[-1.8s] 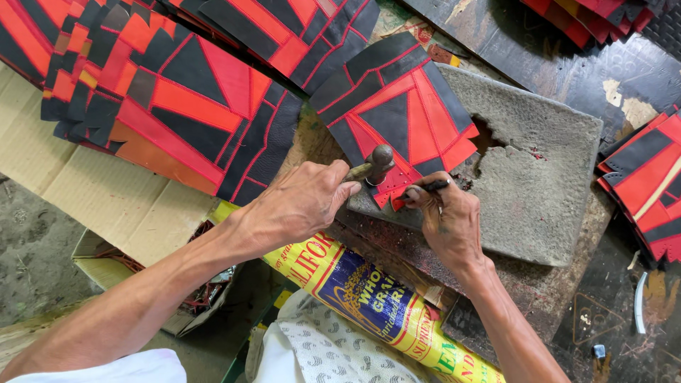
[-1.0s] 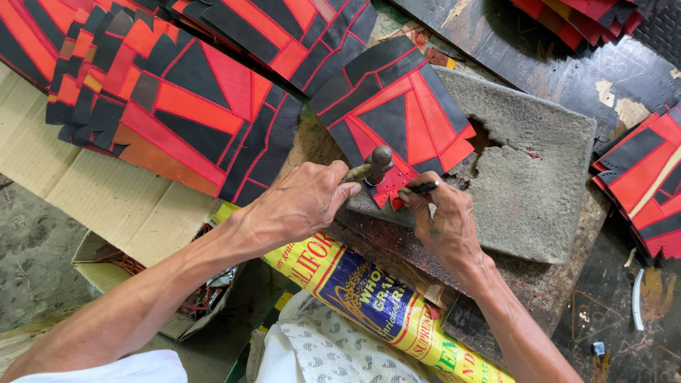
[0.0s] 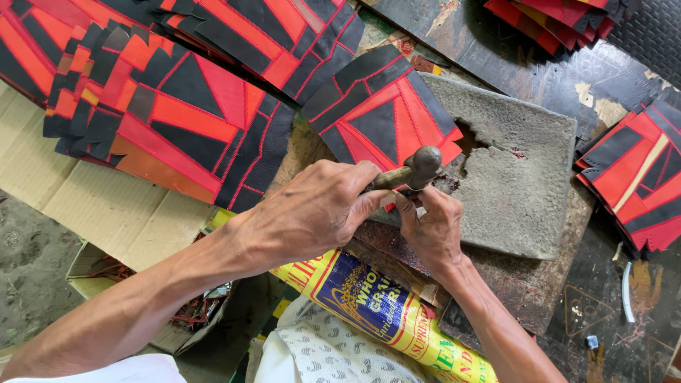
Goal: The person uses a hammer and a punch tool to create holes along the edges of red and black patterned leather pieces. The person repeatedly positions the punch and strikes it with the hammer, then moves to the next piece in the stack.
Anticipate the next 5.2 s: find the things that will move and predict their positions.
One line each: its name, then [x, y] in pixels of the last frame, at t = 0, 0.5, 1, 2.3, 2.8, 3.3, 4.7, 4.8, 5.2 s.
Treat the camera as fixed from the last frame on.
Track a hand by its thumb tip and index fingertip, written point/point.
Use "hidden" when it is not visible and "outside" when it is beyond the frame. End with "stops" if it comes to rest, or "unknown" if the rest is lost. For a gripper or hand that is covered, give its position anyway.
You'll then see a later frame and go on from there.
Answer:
ball-peen hammer with wooden handle: [412, 172] [409, 190] [298, 146] [380, 35] [394, 32] [371, 44] [426, 133] [413, 159] [456, 130]
black metal hole punch: [411, 194] [420, 197] [430, 200] [449, 200] [407, 179] [415, 179] [413, 176] [407, 182] [413, 183]
left hand: [392, 199]/[370, 189] [389, 205]/[370, 198] [325, 154]/[308, 151] [353, 73]/[383, 39] [361, 64]/[380, 38] [346, 84]/[342, 63] [410, 166]/[392, 153] [391, 184]/[378, 172] [410, 181]/[399, 156]
right hand: [396, 193]/[401, 186] [407, 204]/[406, 191] [416, 198]/[411, 191] [456, 199]/[452, 195] [399, 184]/[399, 182] [407, 179]/[409, 175] [393, 180]/[394, 173] [392, 182]/[395, 175] [399, 192]/[395, 185]

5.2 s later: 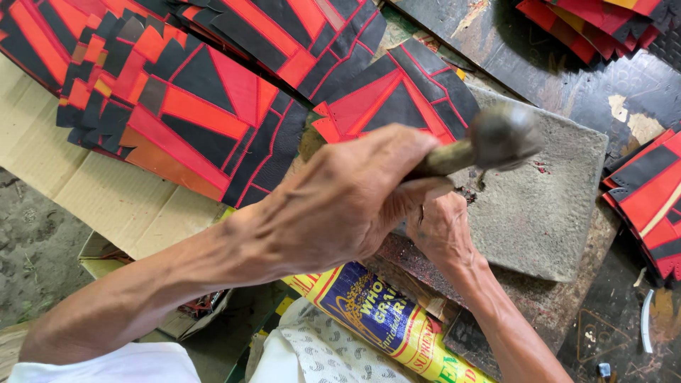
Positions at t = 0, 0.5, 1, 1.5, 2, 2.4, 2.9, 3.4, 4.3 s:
ball-peen hammer with wooden handle: [479, 147] [469, 167] [364, 174] [364, 174] [364, 174] [474, 130] [420, 166] [443, 156] [417, 169]
black metal hole punch: [426, 189] [433, 190] [440, 192] [432, 192] [429, 193] [427, 194] [430, 191] [422, 194] [430, 190]
left hand: [425, 196]/[416, 169] [432, 206]/[426, 168] [350, 198]/[332, 194] [350, 199]/[329, 194] [350, 199]/[330, 194] [423, 188]/[412, 162] [389, 195]/[367, 187] [411, 189]/[391, 172] [388, 196]/[365, 186]
right hand: [410, 198]/[407, 190] [398, 202]/[402, 187] [435, 186]/[431, 188] [423, 192]/[421, 192] [418, 194]/[418, 193] [417, 203]/[410, 195] [419, 189]/[422, 190] [411, 198]/[415, 190] [419, 189]/[416, 185]

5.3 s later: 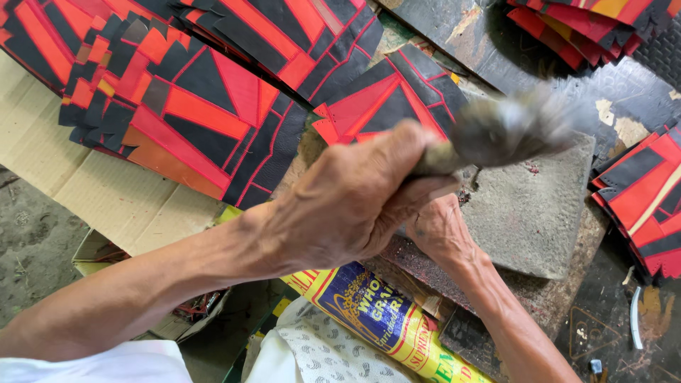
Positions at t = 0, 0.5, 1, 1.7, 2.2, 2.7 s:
ball-peen hammer with wooden handle: [484, 136] [363, 171] [362, 170] [361, 170] [363, 174] [460, 122]
black metal hole punch: [419, 188] [415, 187] [414, 179] [409, 178] [405, 180] hidden
left hand: [443, 190]/[425, 166] [348, 192]/[327, 190] [349, 192]/[327, 191] [347, 190]/[324, 191] [349, 195]/[327, 191] [418, 174]/[401, 160]
right hand: [402, 201]/[405, 195] [418, 178]/[414, 180] [409, 177]/[407, 178] [406, 177]/[405, 180] [405, 182]/[401, 181] [394, 187]/[398, 184]

